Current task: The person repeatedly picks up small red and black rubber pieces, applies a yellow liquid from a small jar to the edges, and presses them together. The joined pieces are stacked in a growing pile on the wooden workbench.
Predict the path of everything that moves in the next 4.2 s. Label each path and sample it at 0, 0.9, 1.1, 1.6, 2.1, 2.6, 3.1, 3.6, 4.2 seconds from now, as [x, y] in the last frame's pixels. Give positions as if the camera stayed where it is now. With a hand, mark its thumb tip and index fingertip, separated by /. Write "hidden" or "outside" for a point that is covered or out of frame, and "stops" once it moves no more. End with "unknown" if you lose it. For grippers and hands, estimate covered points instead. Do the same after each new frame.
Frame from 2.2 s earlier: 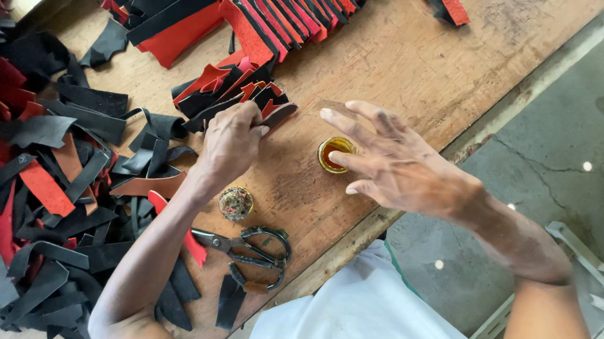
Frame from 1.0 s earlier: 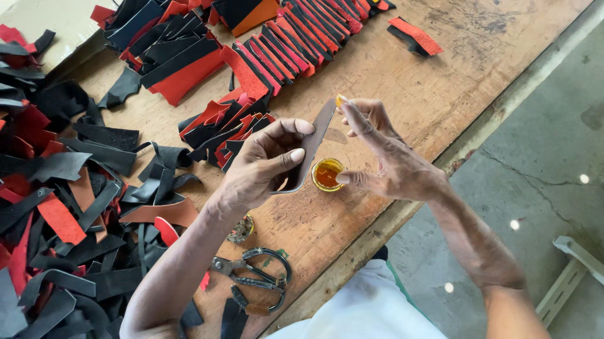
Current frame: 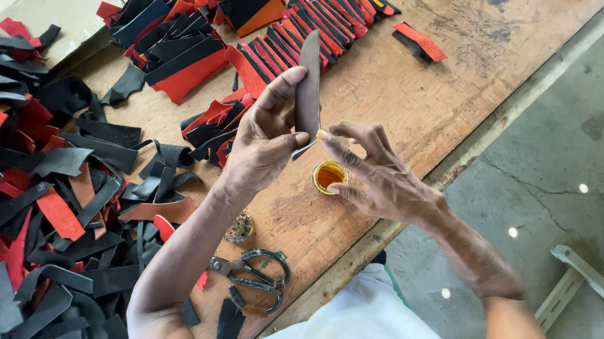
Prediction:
dark brown rubber piece: [308, 94] [328, 97] [351, 130] [417, 119] [458, 50] [441, 54] [436, 55] [427, 54] [424, 62]
left hand: [307, 142]/[300, 73] [325, 151]/[320, 76] [336, 176]/[345, 104] [384, 124]/[401, 101] [426, 42]/[443, 30] [412, 49]/[424, 40] [404, 61]/[434, 53] [387, 62]/[418, 56] [354, 90]/[377, 80]
right hand: [333, 195]/[324, 141] [341, 158]/[322, 142] [393, 81]/[383, 54] [428, 141]/[423, 100] [462, 69]/[486, 49] [458, 68]/[489, 46] [455, 65]/[470, 34] [450, 62]/[449, 23] [432, 66]/[451, 22]

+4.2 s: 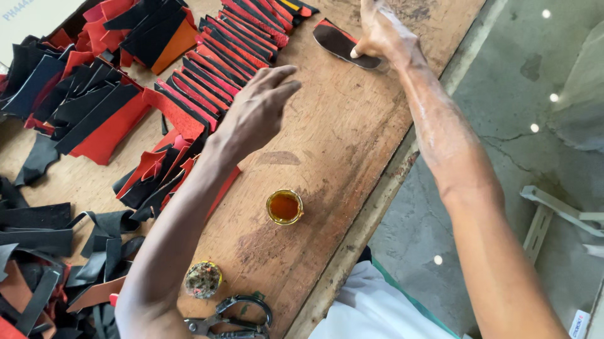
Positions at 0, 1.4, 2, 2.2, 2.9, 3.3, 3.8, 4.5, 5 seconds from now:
dark brown rubber piece: [343, 46] [356, 42] [353, 41] [353, 38] [358, 39] [353, 40] [346, 42] [340, 51] [340, 51]
left hand: [280, 98]/[299, 82] [357, 41]/[359, 34] [346, 70]/[364, 44] [350, 70]/[366, 41] [341, 55]/[363, 42] [338, 54]/[361, 42] [334, 66]/[355, 44] [259, 141]/[263, 129] [212, 211]/[197, 197]
right hand: [352, 49]/outside [382, 30]/[385, 3] [375, 41]/[377, 13] [366, 58]/[372, 18] [357, 55]/[389, 3] [352, 53]/outside [366, 55]/[356, 18] [328, 146]/[315, 98] [306, 244]/[273, 216]

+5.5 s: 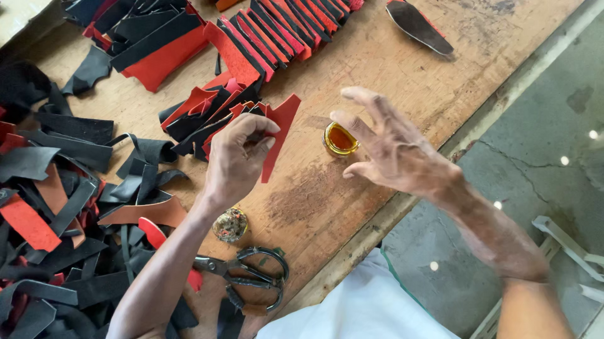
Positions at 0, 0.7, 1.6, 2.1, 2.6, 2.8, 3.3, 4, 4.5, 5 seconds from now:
tapered red rubber piece: [279, 135] [296, 127] [321, 122] [314, 88] [334, 96] [360, 111] [428, 44] [439, 31] [437, 34] [426, 31]
left hand: [270, 142]/[273, 128] [289, 143]/[291, 110] [309, 136]/[316, 97] [303, 102]/[304, 60] [321, 114]/[328, 70] [348, 128]/[353, 74] [417, 68]/[438, 53] [413, 38]/[440, 23] [410, 45]/[435, 30] [385, 21]/[417, 5]
right hand: [343, 172]/[333, 118] [362, 166]/[351, 139] [342, 160]/[351, 83] [335, 178]/[317, 147] [345, 148]/[310, 129] [406, 77]/[441, 25] [448, 78]/[457, 54] [455, 47]/[479, 31] [447, 55]/[488, 29] [446, 99]/[491, 41]

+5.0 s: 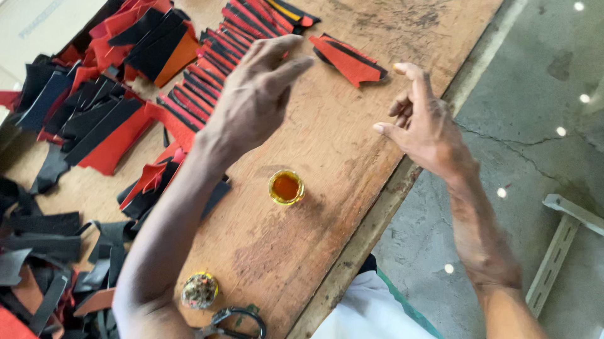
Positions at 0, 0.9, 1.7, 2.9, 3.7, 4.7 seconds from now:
angular black rubber piece: [217, 195] [217, 195] [217, 195] [223, 209] [241, 227] [217, 188]
small bunch of red and black rubber pieces: [156, 188] [186, 183] [213, 193] [205, 237] stops
left hand: [287, 79]/[310, 60] [206, 219]/[138, 170] [232, 217]/[171, 178] [216, 207]/[197, 190] [234, 238]/[232, 198] [216, 215]/[202, 161]
right hand: [377, 128]/[400, 67] [348, 172]/[352, 102] [349, 191]/[341, 123] [312, 211]/[298, 198] [282, 246]/[255, 184] [270, 246]/[240, 217]

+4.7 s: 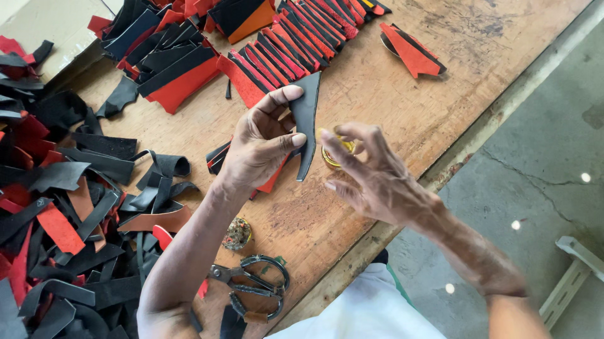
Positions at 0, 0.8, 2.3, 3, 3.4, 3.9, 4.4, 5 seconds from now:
angular black rubber piece: [306, 118] [304, 113] [427, 67] [423, 71] [413, 69] stops
rectangular red rubber piece: [273, 176] [273, 176] [273, 176] [273, 176] [273, 176] [291, 160] [278, 162] [305, 167]
left hand: [299, 140]/[297, 93] [302, 134]/[297, 90] [406, 63]/[423, 50] [395, 68]/[410, 61] [317, 104]/[324, 99] [281, 169]/[294, 144] [271, 150]/[267, 141] [293, 168]/[300, 131]
right hand: [325, 192]/[319, 148] [334, 192]/[310, 183] [433, 82]/[463, 59] [431, 82]/[472, 46] [379, 166]/[371, 125] [358, 166]/[340, 154] [356, 182]/[348, 161] [330, 191]/[326, 129]

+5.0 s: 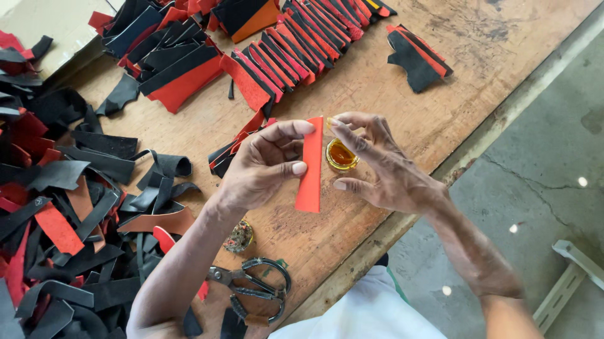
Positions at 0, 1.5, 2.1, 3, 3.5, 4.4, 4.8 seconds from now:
rectangular red rubber piece: [311, 165] [326, 167] [325, 160] [418, 89] [427, 62] [411, 58] [411, 58]
black rubber strip: [281, 170] [281, 170] [281, 170] [281, 170] [281, 170] [288, 162] [291, 158]
left hand: [301, 167]/[308, 130] [316, 173]/[329, 127] [316, 165]/[328, 121] [395, 85]/[414, 68] [407, 57]/[422, 41] [301, 143]/[298, 140] [272, 175]/[283, 157]
right hand: [336, 190]/[334, 128] [350, 137]/[356, 89] [353, 153]/[352, 126] [428, 103]/[449, 83] [437, 80]/[471, 61] [380, 181]/[368, 140] [356, 171]/[337, 151]

